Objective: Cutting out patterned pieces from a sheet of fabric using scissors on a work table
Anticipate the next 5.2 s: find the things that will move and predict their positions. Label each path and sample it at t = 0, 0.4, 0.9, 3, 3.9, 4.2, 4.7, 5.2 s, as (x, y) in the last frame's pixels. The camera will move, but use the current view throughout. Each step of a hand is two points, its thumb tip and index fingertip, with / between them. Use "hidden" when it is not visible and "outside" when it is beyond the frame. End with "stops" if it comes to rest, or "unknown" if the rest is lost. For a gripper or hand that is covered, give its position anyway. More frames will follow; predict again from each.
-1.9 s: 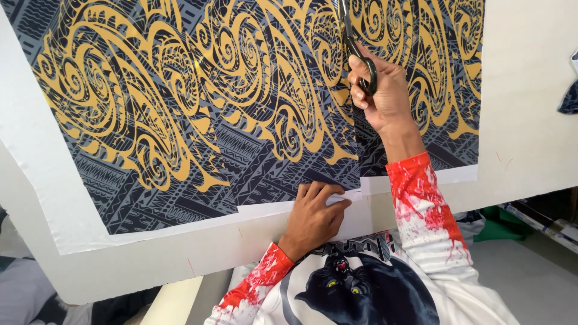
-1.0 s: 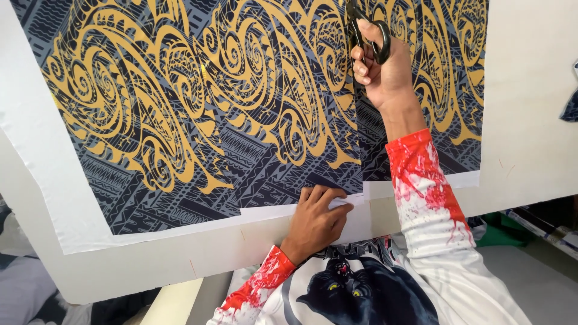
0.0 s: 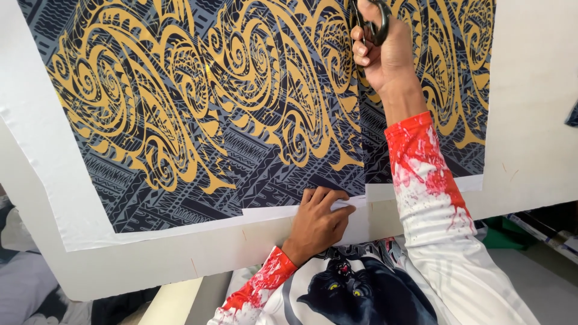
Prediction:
black-handled scissors: (368, 14) (368, 6) outside outside outside outside outside outside
narrow gold and navy patterned fabric panel: (438, 65) (438, 65) (438, 65) (438, 65) (438, 65) (438, 65) (462, 43) (449, 68)
left hand: (344, 209)/(352, 211) (344, 209)/(352, 211) (344, 209)/(351, 211) (344, 212)/(351, 212) (351, 217)/(358, 217) (352, 218)/(360, 219) (363, 216)/(370, 217) (365, 206)/(372, 204)
right hand: (361, 4)/(355, 7) outside/(366, 2) outside outside outside outside outside (571, 16)/outside

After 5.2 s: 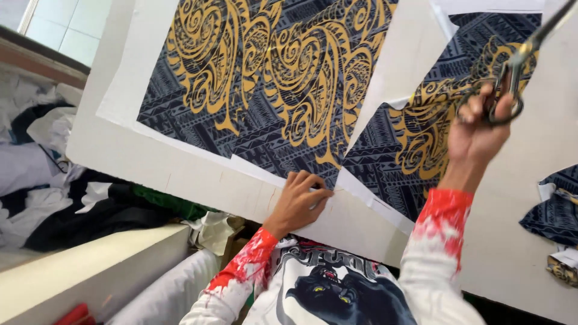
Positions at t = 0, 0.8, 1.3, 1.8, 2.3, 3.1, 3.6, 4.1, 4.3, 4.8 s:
black-handled scissors: (515, 65) (344, 202) (240, 166) (274, 178) (276, 175) (300, 179) (238, 185) (139, 231) (137, 225) (134, 196)
large patterned fabric sheet with white border: (262, 63) (262, 63) (284, 66) (275, 63) (282, 66) (235, 105) stops
left hand: (326, 197)/(332, 196) (193, 27)/(198, 19) outside outside outside (133, 84)/(135, 54) (102, 130)/(98, 100) (113, 138)/(107, 83) stops
right hand: (507, 99)/(497, 80) (321, 212)/(351, 209) (218, 170)/(251, 169) (251, 180)/(282, 186) (255, 175)/(285, 181) (282, 178)/(310, 181) (206, 199)/(249, 190) (109, 256)/(141, 239) (114, 247)/(140, 231) (105, 216)/(137, 204)

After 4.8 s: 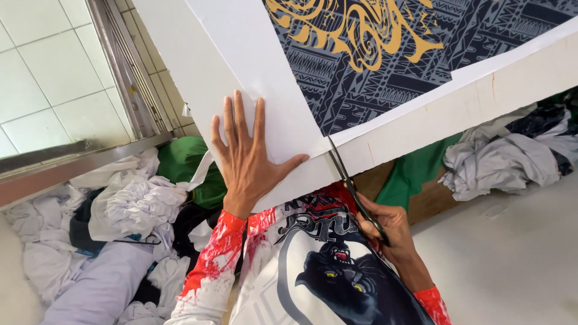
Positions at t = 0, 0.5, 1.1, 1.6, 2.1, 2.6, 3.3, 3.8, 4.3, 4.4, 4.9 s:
black-handled scissors: (354, 191) (350, 183) (344, 167) (341, 160) (336, 149) (330, 137) (318, 109) (311, 91) (303, 72) (301, 70) (293, 52)
right hand: (362, 225)/(357, 196) (357, 218)/(354, 191) (357, 192)/(348, 172) (354, 189)/(345, 167) (352, 171)/(342, 151) (342, 165)/(335, 140) (332, 134)/(326, 113) (325, 115)/(318, 95) (317, 97)/(308, 85) (314, 100)/(307, 78) (305, 85)/(299, 63)

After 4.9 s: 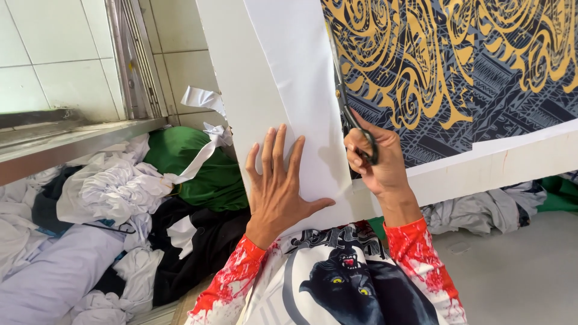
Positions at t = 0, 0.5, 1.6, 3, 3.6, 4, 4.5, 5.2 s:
black-handled scissors: (346, 104) (343, 86) (338, 45) outside outside outside outside outside
right hand: (352, 138)/(348, 114) (352, 115)/(350, 105) (348, 67)/(347, 74) outside/(331, 2) outside outside outside outside

